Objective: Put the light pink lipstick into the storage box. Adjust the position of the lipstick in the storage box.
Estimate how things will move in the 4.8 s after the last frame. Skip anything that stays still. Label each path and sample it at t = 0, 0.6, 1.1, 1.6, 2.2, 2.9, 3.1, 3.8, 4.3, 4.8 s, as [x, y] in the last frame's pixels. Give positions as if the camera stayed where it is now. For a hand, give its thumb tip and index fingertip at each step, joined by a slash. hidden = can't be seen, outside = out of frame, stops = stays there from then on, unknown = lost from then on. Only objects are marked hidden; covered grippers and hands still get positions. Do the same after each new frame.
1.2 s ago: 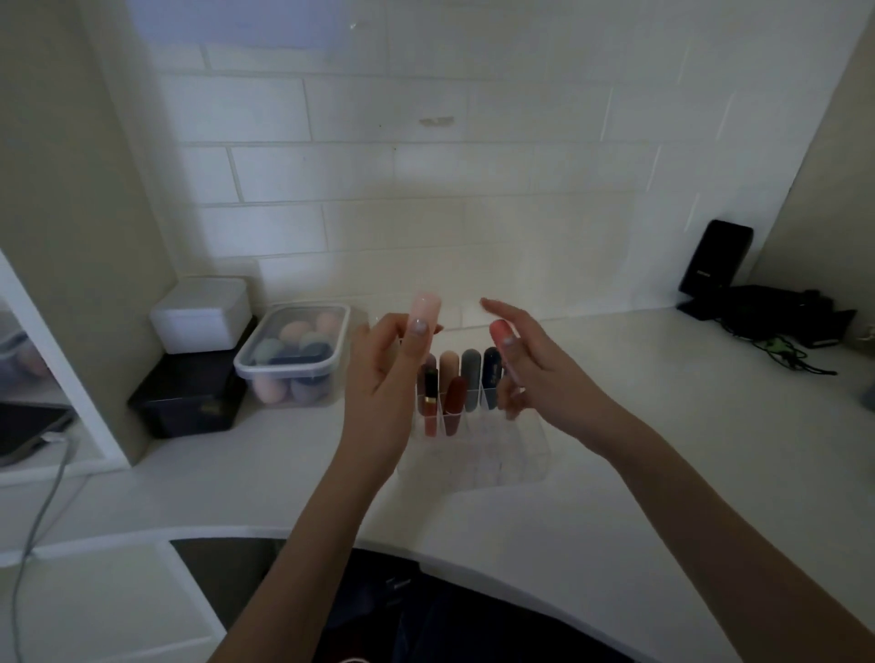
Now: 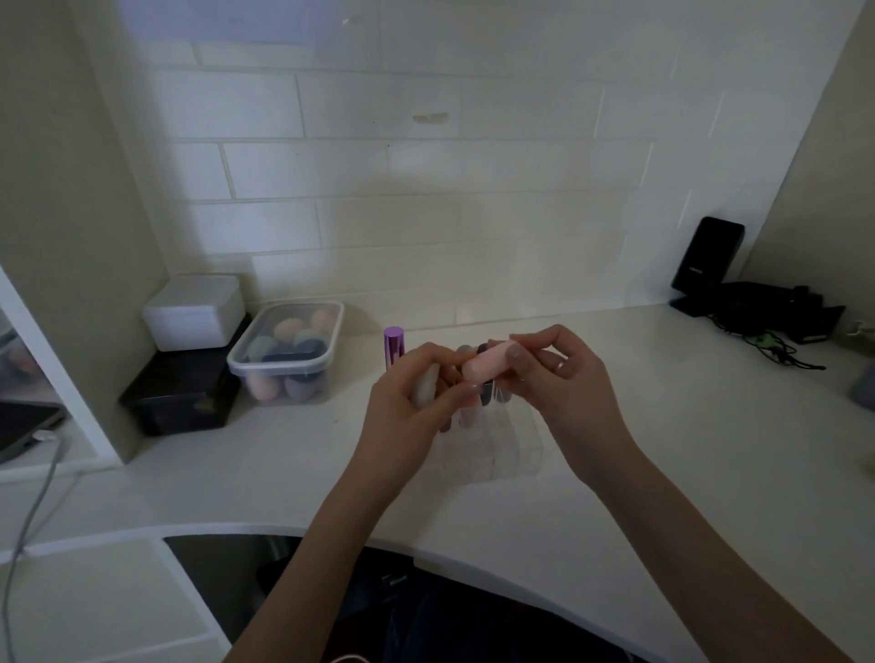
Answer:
light pink lipstick: [488, 362] [496, 375] hidden hidden [477, 406] stops
pale grey-white rounded lipstick: [427, 385] [418, 374] [461, 368] [506, 390] [514, 384] hidden hidden hidden hidden hidden
left hand: [472, 384]/[473, 368] [437, 354]/[432, 357] [464, 370]/[484, 366] [497, 420]/[501, 365] [395, 388]/[396, 379] [381, 415]/[377, 396] [378, 415]/[380, 398] [380, 413]/[384, 402] stops
right hand: [507, 347]/[511, 350] [501, 372]/[504, 365] [481, 371]/[472, 341] [515, 368]/[517, 368] [520, 374]/[525, 375] [392, 371]/[378, 359] [387, 376]/[384, 364] [424, 373]/[404, 363] [396, 370]/[421, 369] [397, 373]/[422, 364]

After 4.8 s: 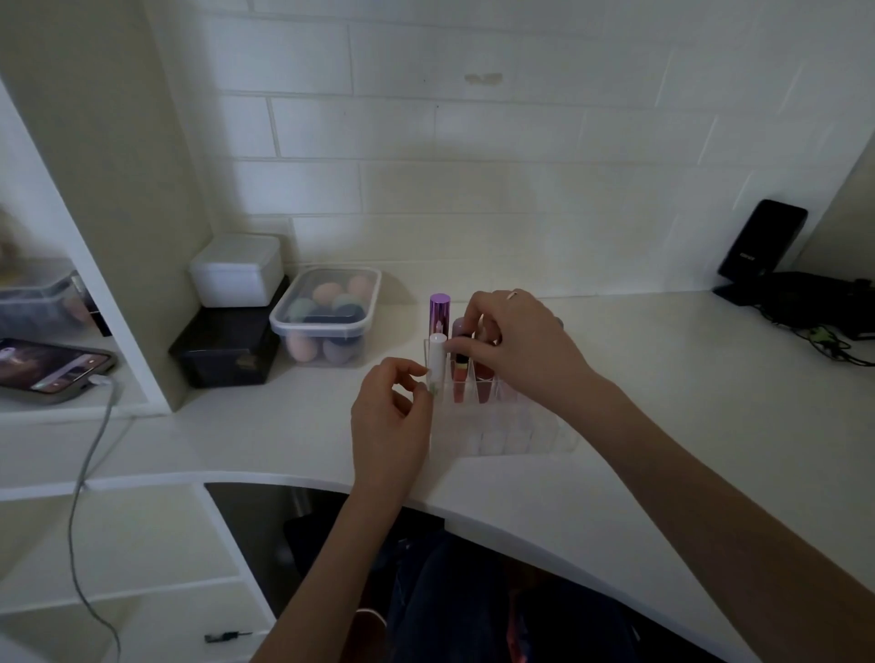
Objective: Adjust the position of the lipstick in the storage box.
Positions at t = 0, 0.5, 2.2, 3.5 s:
clear lipstick storage box: [500, 418] [495, 416] [436, 309] [436, 308]
black-capped orange lip gloss: [459, 368] [401, 271] stops
left hand: [419, 384]/[425, 373] [477, 417]/[439, 368] [395, 329]/[399, 285] [398, 330]/[411, 289]
right hand: [441, 340]/[466, 334] [569, 402]/[565, 380] [421, 240]/[411, 234] [433, 246]/[437, 244]

